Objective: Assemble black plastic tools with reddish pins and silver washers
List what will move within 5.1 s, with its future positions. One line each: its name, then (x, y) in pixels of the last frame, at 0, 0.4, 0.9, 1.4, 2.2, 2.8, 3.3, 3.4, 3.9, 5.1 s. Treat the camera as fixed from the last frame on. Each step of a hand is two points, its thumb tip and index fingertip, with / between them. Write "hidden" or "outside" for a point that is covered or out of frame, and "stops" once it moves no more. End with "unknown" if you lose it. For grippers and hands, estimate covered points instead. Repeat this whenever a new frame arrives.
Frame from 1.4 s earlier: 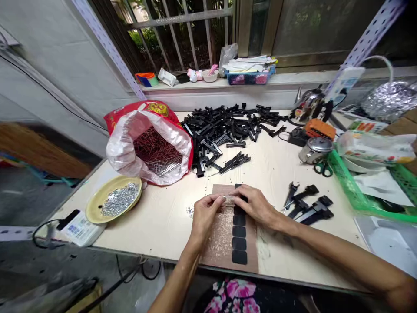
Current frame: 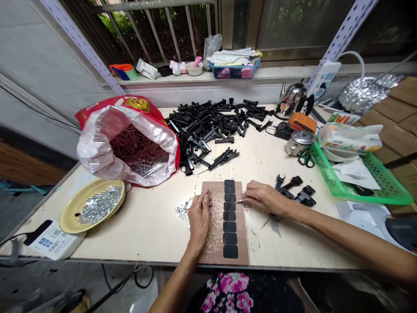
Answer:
black plastic tool with pin: (223, 157) (221, 158) (214, 160) (208, 189) (217, 191) (225, 189) (228, 194) (228, 191) (229, 192) (231, 195)
left hand: (207, 196)/(210, 190) (194, 196)/(198, 190) (177, 206)/(182, 203) (173, 199)/(174, 199) (183, 196)/(184, 194) (193, 194)/(192, 195) (198, 196)/(196, 197) (198, 196)/(197, 196) (201, 194)/(200, 195) (205, 195)/(204, 196)
right hand: (247, 201)/(247, 205) (213, 172)/(215, 173) (200, 166)/(196, 167) (191, 195)/(185, 193) (197, 196)/(195, 196) (206, 193)/(204, 194) (207, 196)/(207, 197) (208, 194)/(209, 197) (210, 194)/(211, 196) (212, 196)/(211, 197)

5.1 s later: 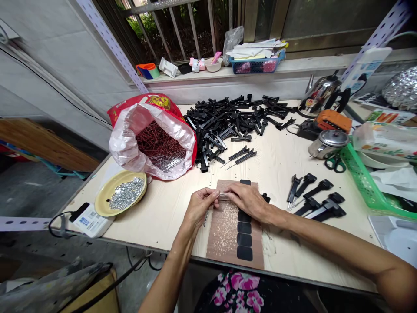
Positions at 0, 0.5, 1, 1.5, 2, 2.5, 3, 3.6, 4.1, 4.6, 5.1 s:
black plastic tool with pin: (248, 196) (254, 198) (272, 188) (275, 196) (277, 205) hidden hidden hidden hidden hidden hidden
black plastic tool with pin: (245, 157) (245, 157) (245, 157) (245, 157) (245, 157) (245, 158) (249, 164) (223, 198) (232, 195) (240, 193) (241, 196)
left hand: (221, 193)/(219, 194) (226, 194)/(224, 196) (220, 188)/(223, 183) (220, 190)/(224, 183) (221, 191)/(224, 185) (189, 191)/(192, 187) (189, 206)/(193, 203) (190, 198)/(191, 198) (199, 196)/(199, 195) (207, 195)/(208, 194) (210, 195)/(210, 196)
right hand: (229, 195)/(227, 196) (235, 195)/(232, 197) (256, 189)/(254, 190) unknown

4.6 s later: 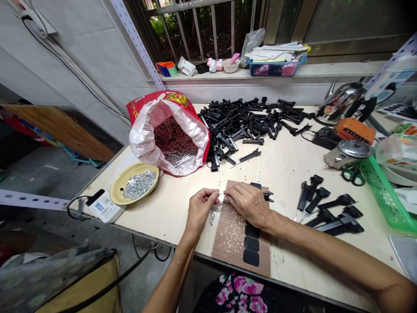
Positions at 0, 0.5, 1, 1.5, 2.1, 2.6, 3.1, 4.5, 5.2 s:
black plastic tool with pin: (250, 195) (251, 198) (250, 200) (257, 193) (259, 192) (259, 192) (259, 193) (276, 197) (279, 218)
left hand: (219, 193)/(218, 192) (221, 194)/(221, 194) (224, 191)/(223, 192) (226, 189)/(225, 189) (229, 188)/(228, 192) (229, 188)/(229, 191) (229, 188)/(229, 193) (226, 186)/(233, 185) (237, 199)/(238, 184)
right hand: (229, 195)/(227, 197) (232, 195)/(230, 197) (233, 196)/(232, 198) (236, 192)/(234, 193) (237, 192)/(237, 195) (238, 191)/(237, 192) (239, 192)/(237, 193) (259, 191)/(257, 193) (261, 214)/(259, 217)

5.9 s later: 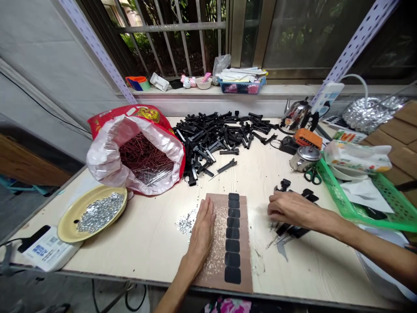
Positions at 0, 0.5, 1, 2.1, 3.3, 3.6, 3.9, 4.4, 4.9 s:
black plastic tool with pin: (227, 166) (227, 171) (238, 174) (235, 210) (245, 214) (256, 198) (258, 202) (259, 222) hidden
left hand: (215, 216)/(215, 199) (172, 220)/(175, 216) (175, 228)/(178, 226) (199, 214)/(200, 210) (213, 216)/(215, 214) (210, 214)/(213, 208) (210, 215)/(213, 209) (211, 213)/(213, 207) (224, 217)/(222, 206)
right hand: (269, 212)/(274, 215) (219, 174)/(217, 175) (226, 176)/(222, 173) (216, 213)/(215, 215) (226, 214)/(224, 213) (242, 205)/(242, 208) (243, 216)/(242, 221) (246, 223)/(247, 227) (294, 210)/(288, 195)

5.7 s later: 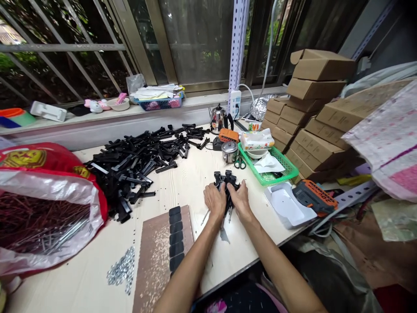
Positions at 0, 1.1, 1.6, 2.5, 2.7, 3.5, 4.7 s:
bunch of black plastic tools with pins: (227, 190) (356, 237) (337, 282) hidden hidden hidden hidden
bunch of black plastic housings: hidden hidden hidden hidden hidden (118, 207) (119, 224)
left hand: (221, 183)/(215, 186) (356, 258)/(331, 222) (316, 251)/(326, 265) (190, 236)/(185, 220) (149, 226)/(148, 214) (128, 206)/(126, 204) (124, 210)/(132, 208)
right hand: (230, 184)/(242, 177) (367, 271)/(352, 240) (373, 280)/(344, 267) (198, 193)/(195, 193) (169, 177)/(164, 178) (133, 187)/(139, 180) (144, 203)/(133, 204)

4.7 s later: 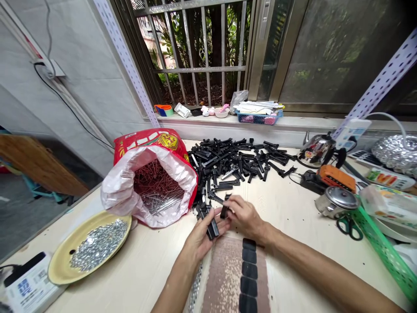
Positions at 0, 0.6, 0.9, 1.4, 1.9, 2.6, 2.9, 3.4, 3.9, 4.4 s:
bunch of black plastic housings: (208, 221) (197, 216) (199, 217) (172, 242) (129, 266) (143, 253) (144, 258) (140, 262) (123, 263) (134, 259)
reddish-tipped metal pin: hidden hidden hidden hidden hidden (130, 213) (119, 242) hidden hidden hidden
reddish-tipped metal pin: hidden hidden hidden hidden hidden hidden hidden hidden (145, 204) (127, 224)
left hand: (215, 209)/(220, 211) (204, 209)/(204, 205) (206, 209)/(205, 206) (187, 233)/(186, 227) (148, 259)/(148, 250) (156, 263)/(148, 242) (158, 268)/(150, 247) (154, 273)/(145, 253) (145, 263)/(145, 247) (152, 264)/(151, 251)
right hand: (230, 211)/(221, 206) (222, 197)/(222, 195) (223, 206)/(223, 203) (189, 238)/(185, 239) (168, 208)/(168, 209) (129, 219)/(133, 198) (123, 234)/(120, 231) (160, 218)/(163, 223) (143, 208)/(147, 186) (134, 221)/(132, 205)

